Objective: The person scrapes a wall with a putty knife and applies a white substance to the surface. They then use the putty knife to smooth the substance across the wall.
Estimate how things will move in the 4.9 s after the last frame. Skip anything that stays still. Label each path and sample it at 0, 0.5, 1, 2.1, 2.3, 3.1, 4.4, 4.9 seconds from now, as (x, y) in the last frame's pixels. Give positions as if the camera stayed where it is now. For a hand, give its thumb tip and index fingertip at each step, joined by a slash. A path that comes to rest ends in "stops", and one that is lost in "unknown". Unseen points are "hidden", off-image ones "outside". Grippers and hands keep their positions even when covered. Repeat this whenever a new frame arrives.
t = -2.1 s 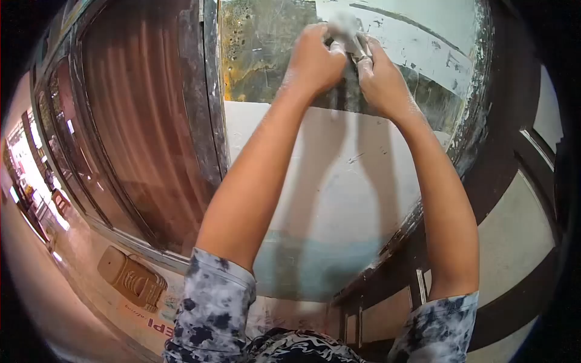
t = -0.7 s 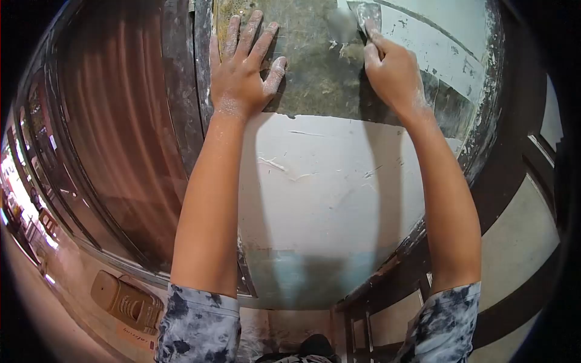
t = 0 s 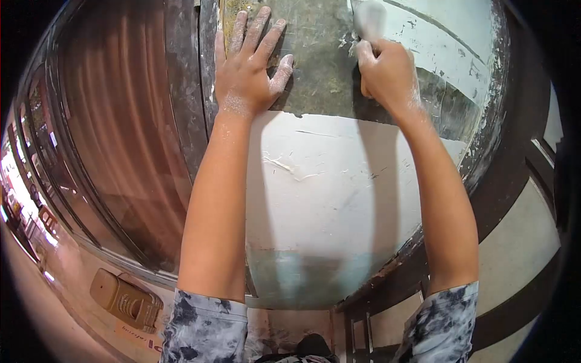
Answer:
putty knife with yellow handle: (367, 41) (368, 37) (360, 42) (383, 44) (391, 40) (394, 54) (385, 32) (365, 39)
right hand: (362, 45)/(364, 60) (359, 36)/(361, 52) (350, 44)/(355, 53) (379, 51)/(377, 56) (385, 45)/(382, 44) (391, 60)/(387, 52) (382, 39)/(379, 41) (360, 41)/(360, 48)

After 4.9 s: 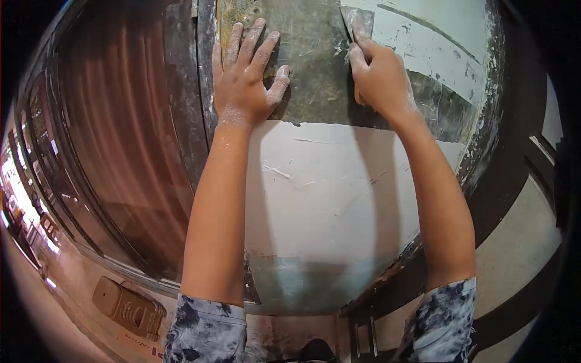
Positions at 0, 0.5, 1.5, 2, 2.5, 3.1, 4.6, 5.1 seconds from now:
putty knife with yellow handle: (360, 45) (384, 64) (418, 104) (422, 105) (425, 104) (424, 108) (419, 106) (418, 102)
right hand: (355, 48)/(356, 55) (382, 76)/(378, 49) (411, 103)/(411, 113) (418, 99)/(416, 108) (419, 100)/(420, 84) (418, 102)/(416, 109) (411, 99)/(410, 96) (409, 99)/(407, 103)

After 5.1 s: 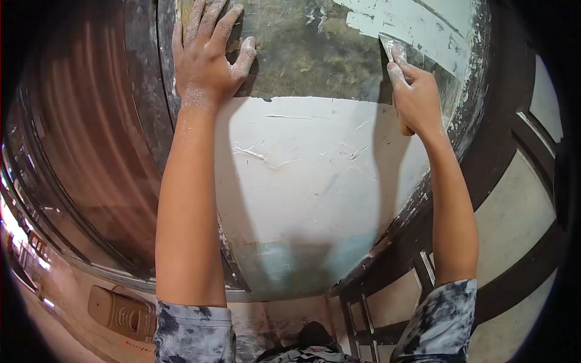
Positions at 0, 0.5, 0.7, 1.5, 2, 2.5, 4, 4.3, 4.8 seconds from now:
putty knife with yellow handle: (399, 73) (399, 72) (398, 74) (395, 70) (394, 76) (392, 69) (384, 73) (382, 73) (379, 66)
right hand: (390, 68)/(387, 73) (390, 67)/(388, 71) (389, 67)/(389, 71) (387, 66)/(387, 75) (385, 68)/(387, 57) (384, 63)/(383, 65) (375, 68)/(377, 78) (374, 66)/(374, 75) (369, 59)/(369, 64)

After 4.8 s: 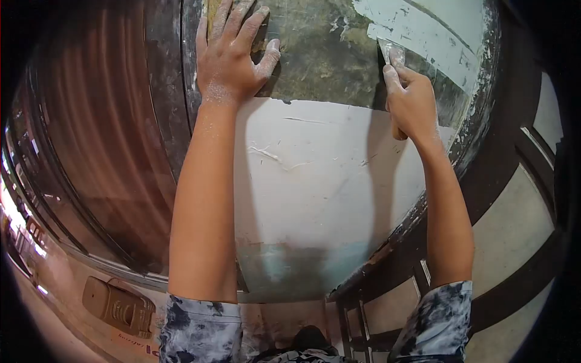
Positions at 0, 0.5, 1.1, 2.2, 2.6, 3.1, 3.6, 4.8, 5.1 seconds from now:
putty knife with yellow handle: (395, 77) (393, 78) (389, 75) (408, 74) (404, 67) (403, 59) (362, 69) (356, 57) (354, 62)
left hand: (264, 46)/(258, 8) (264, 47)/(257, 9) (265, 47)/(257, 9) (271, 40)/(270, 9) (273, 40)/(273, 8) (273, 40)/(273, 8) (272, 40)/(271, 9) stops
right hand: (387, 70)/(385, 75) (383, 70)/(382, 81) (379, 66)/(379, 81) (404, 70)/(402, 57) (401, 74)/(400, 64) (401, 63)/(397, 50) (356, 72)/(359, 68) (349, 56)/(357, 36) (346, 61)/(356, 35)

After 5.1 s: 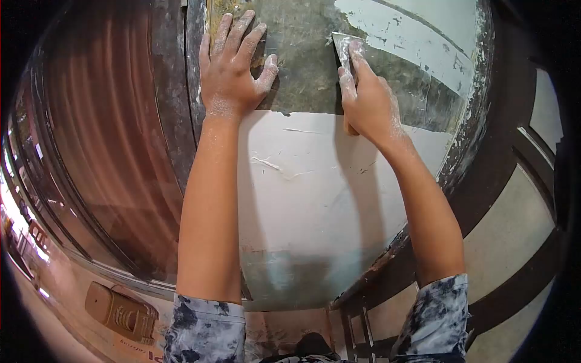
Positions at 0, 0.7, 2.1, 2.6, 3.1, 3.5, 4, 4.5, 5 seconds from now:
putty knife with yellow handle: (350, 74) (355, 78) (361, 78) (364, 74) (364, 81) (367, 74) (368, 81) (368, 81) (374, 75)
right hand: (341, 73)/(351, 47) (349, 74)/(357, 51) (355, 77)/(363, 51) (358, 74)/(363, 48) (357, 80)/(364, 53) (362, 75)/(367, 51) (362, 81)/(366, 57) (362, 81)/(370, 55) (367, 76)/(370, 53)

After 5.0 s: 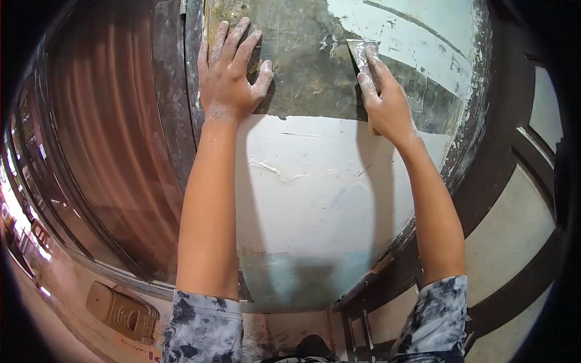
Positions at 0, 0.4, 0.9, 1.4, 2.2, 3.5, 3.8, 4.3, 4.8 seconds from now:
putty knife with yellow handle: (369, 78) (366, 84) (369, 82) (370, 85) (352, 104) (386, 82) (384, 84) (377, 89) (376, 87)
left hand: (265, 63)/(261, 33) (265, 63)/(261, 33) (264, 62)/(260, 32) (263, 65)/(260, 35) (359, 148)/(346, 89) (378, 101)/(392, 69) (377, 110)/(389, 74) (370, 118)/(382, 78) (374, 108)/(381, 76)
right hand: (361, 80)/(365, 56) (360, 86)/(366, 61) (365, 85)/(368, 61) (364, 87)/(368, 57) (359, 103)/(355, 105) (429, 41)/(437, 24) stops

